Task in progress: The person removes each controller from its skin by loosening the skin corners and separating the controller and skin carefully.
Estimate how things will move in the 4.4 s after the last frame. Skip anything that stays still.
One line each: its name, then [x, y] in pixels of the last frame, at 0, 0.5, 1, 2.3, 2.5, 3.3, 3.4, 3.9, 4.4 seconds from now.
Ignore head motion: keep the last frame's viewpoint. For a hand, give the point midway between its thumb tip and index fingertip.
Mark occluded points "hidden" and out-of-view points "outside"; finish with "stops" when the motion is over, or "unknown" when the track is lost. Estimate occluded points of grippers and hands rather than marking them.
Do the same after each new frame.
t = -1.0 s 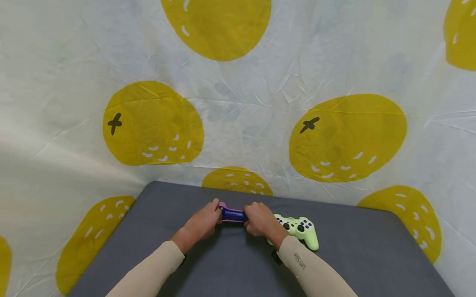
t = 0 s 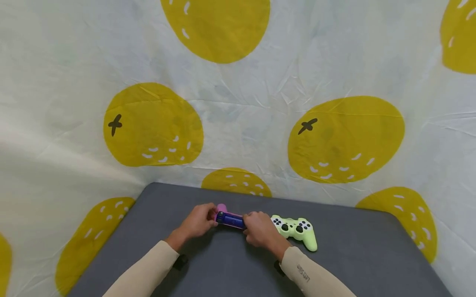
blue game controller with pink silicone skin: [233, 219] [233, 219] [233, 219] [233, 218] [234, 218] [237, 212] [238, 212] [239, 209] [239, 206]
left hand: [223, 220] [221, 219] [221, 218] [216, 218] [222, 217] [232, 211] [233, 210] [233, 207] [233, 205]
right hand: [249, 229] [249, 228] [249, 229] [249, 228] [249, 225] [251, 212] [252, 212] [253, 207] [254, 202]

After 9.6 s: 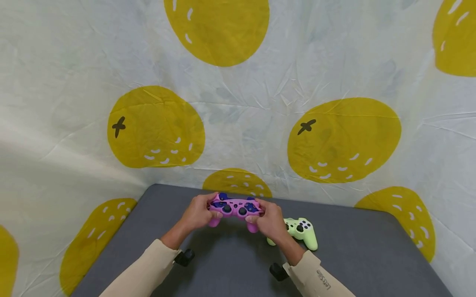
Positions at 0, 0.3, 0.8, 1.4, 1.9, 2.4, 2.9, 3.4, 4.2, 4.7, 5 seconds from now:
blue game controller with pink silicone skin: [235, 206] [235, 208] [234, 207] [234, 208] [235, 213] [234, 214] [233, 216] [232, 217] stops
left hand: [226, 204] [225, 205] [224, 204] [224, 206] [226, 212] [225, 213] [225, 215] stops
right hand: [255, 209] [255, 211] [253, 210] [252, 211] [253, 217] [252, 218] [252, 219] stops

